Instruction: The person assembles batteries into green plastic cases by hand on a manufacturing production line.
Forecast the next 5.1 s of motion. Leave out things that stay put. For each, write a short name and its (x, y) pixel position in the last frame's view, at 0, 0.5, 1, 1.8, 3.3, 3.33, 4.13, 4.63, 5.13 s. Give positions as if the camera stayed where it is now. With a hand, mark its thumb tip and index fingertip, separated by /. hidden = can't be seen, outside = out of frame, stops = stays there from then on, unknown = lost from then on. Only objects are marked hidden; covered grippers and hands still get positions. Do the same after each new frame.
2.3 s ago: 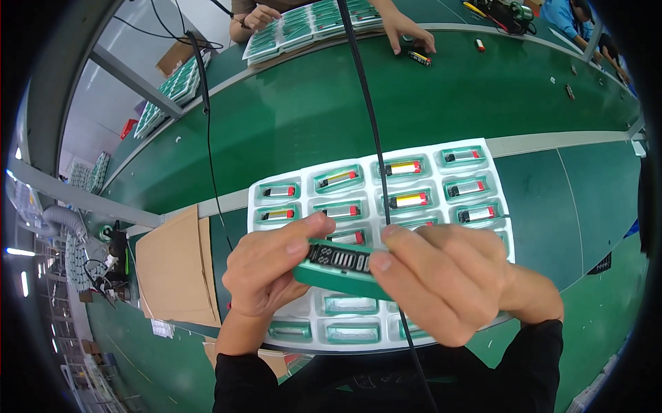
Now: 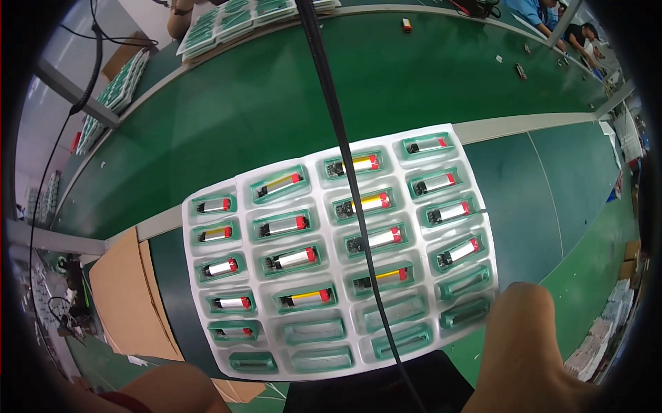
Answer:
silver and yellow battery with red end: (520, 71) (520, 71) (520, 71) (508, 45) (337, 259) (337, 258) (342, 262) (326, 289) (390, 290)
right hand: (579, 368)/(576, 364) (599, 312)/(584, 300) (514, 99)/(514, 99) (505, 56)/(506, 53) (349, 228)/(384, 277) (350, 225)/(383, 274) (349, 225)/(370, 272) (358, 301)/(370, 308) (397, 238)/(390, 275)

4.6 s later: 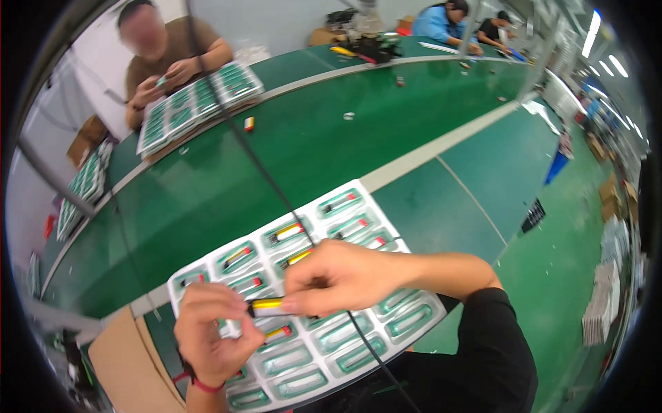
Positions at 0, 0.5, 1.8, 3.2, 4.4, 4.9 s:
green plastic case: (287, 360) (287, 360) (287, 360) (222, 287) (243, 285) (229, 285)
silver and yellow battery with red end: (271, 307) (308, 290) (329, 176) (270, 250) (264, 284) (245, 285)
left hand: (250, 316)/(238, 313) (261, 331)/(263, 317) (281, 362)/(274, 349) (205, 281)/(220, 247) (267, 303)/(243, 281) (255, 301)/(223, 288)
right hand: (288, 308)/(303, 316) (294, 266)/(306, 291) (328, 187)/(303, 198) (277, 267)/(261, 248) (266, 291)/(266, 265) (251, 286)/(266, 261)

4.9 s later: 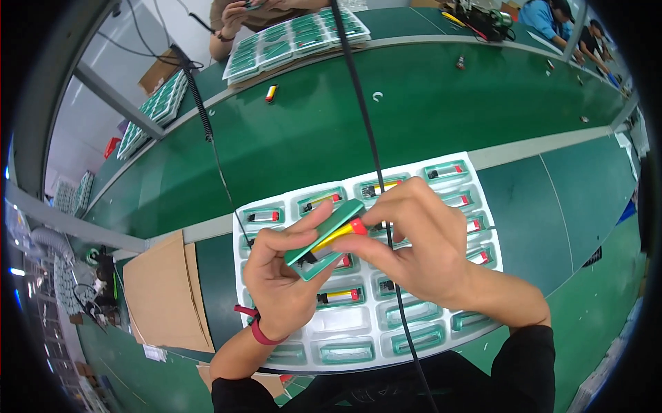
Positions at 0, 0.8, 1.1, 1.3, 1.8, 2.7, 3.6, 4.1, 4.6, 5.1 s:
green plastic case: (323, 240) (333, 232) (345, 238) (348, 235) (331, 288) (328, 250) (340, 266) (338, 324) (344, 316) (337, 320)
silver and yellow battery with red end: (333, 240) hidden hidden hidden (330, 275) (327, 236) (337, 306) (341, 327) (343, 317) (337, 320)
silver and yellow battery with red end: (584, 119) (584, 119) (584, 119) (584, 119) (584, 119) (584, 119) (584, 119) (584, 119) (545, 117) (523, 117)
left hand: (339, 260)/(309, 239) (329, 249)/(321, 208) (330, 256)/(329, 225) (317, 241)/(320, 211) (313, 271)/(298, 255) (309, 243)/(304, 217) (310, 278)/(330, 248) (315, 330)/(324, 315) (321, 327)/(330, 313) (400, 334)/(408, 306)
right hand: (346, 244)/(373, 221) (353, 237)/(354, 201) (371, 244)/(361, 210) (379, 236)/(370, 211) (383, 272)/(372, 262) (381, 239)/(369, 221) (368, 271)/(362, 249) (519, 118)/(521, 121) (561, 109)/(568, 104) (537, 100)/(536, 92)

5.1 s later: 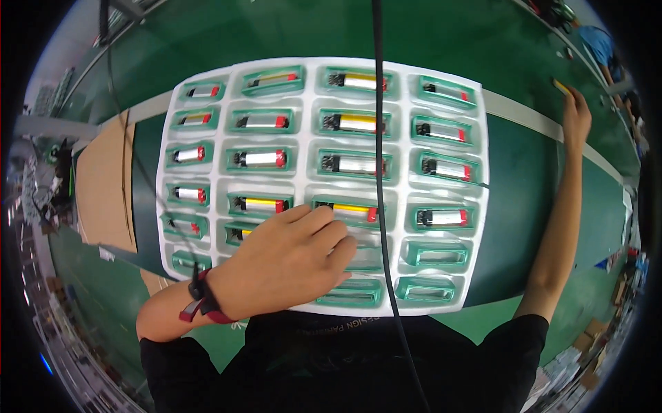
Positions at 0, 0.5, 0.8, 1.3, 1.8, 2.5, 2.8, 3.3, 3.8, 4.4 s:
green plastic case: (362, 258) (162, 149) (206, 214) (209, 246) (188, 233) (166, 61) (190, 104) (268, 106) (283, 117) (237, 114)
silver and yellow battery with red end: (563, 89) (431, 57) (323, 129) (326, 156) (319, 165) (316, 109) (343, 142) (332, 145) (319, 134) (320, 126)
left hand: (331, 279)/(348, 248) (217, 177)/(203, 116) (232, 173)/(223, 146) (231, 181)/(219, 164) (235, 195)/(219, 173) (128, 47)/(217, 29) (188, 146)/(199, 54) (273, 153)/(252, 104) (293, 154)/(280, 108) (241, 132)/(245, 94)
right hand: (570, 94)/(571, 88) (478, 61)/(449, 35) (342, 95)/(315, 96) (332, 123)/(306, 129) (325, 149)/(294, 139) (349, 120)/(323, 106) (350, 141)/(338, 89) (337, 150)/(347, 99) (321, 141)/(339, 102) (322, 149)/(349, 102)

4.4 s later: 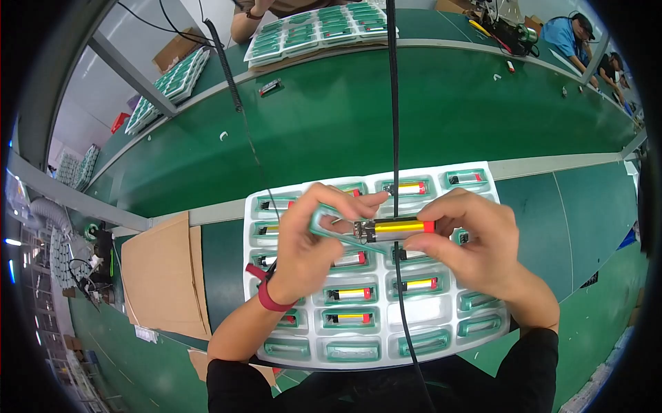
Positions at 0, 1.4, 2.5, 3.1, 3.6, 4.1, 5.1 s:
green plastic case: (346, 229) (341, 204) (384, 216) (382, 218) (378, 231) (385, 237) (462, 298)
silver and yellow battery with red end: (395, 228) (408, 207) (390, 216) (383, 216) hidden hidden (462, 300)
left hand: (342, 240)/(349, 214) (350, 224)/(347, 172) (378, 240)/(387, 193) (376, 242)/(384, 197) (357, 247)/(363, 216) (348, 244)/(366, 197) (243, 231)/(259, 202)
right hand: (412, 246)/(425, 216) (424, 212)/(428, 193) (401, 226)/(417, 204) (395, 215)/(409, 188) (396, 242)/(392, 212) (422, 240)/(412, 210) (482, 303)/(480, 285)

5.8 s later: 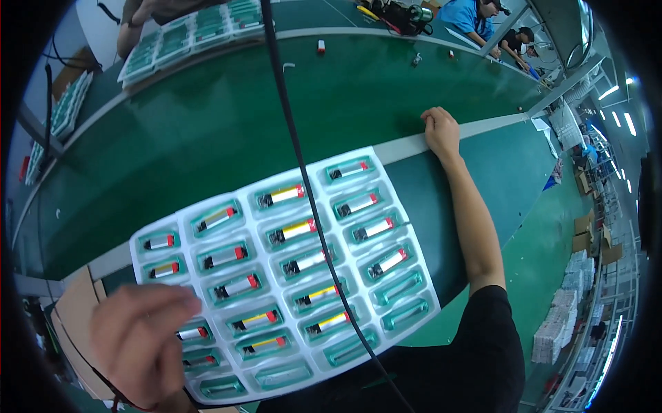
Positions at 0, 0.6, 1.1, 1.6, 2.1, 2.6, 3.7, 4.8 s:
green plastic case: (399, 288) (399, 288) (399, 288) (369, 285) (160, 298) (210, 325) (171, 303) (266, 290)
silver and yellow battery with red end: (417, 59) (417, 59) (414, 66) (408, 81) (317, 292) (272, 331) (239, 322) (283, 239)
left hand: (170, 332)/(187, 308) (332, 351)/(350, 327) (388, 284)/(392, 277) (371, 310)/(385, 269) (174, 313)/(155, 273) (225, 311)/(239, 313) (179, 322)/(136, 279) (248, 332)/(234, 265)
right hand: (428, 117)/(423, 117) (394, 67)/(401, 57) (396, 80)/(401, 78) (408, 82)/(395, 82) (307, 232)/(290, 246) (279, 295)/(270, 300) (268, 301)/(245, 293) (293, 234)/(266, 203)

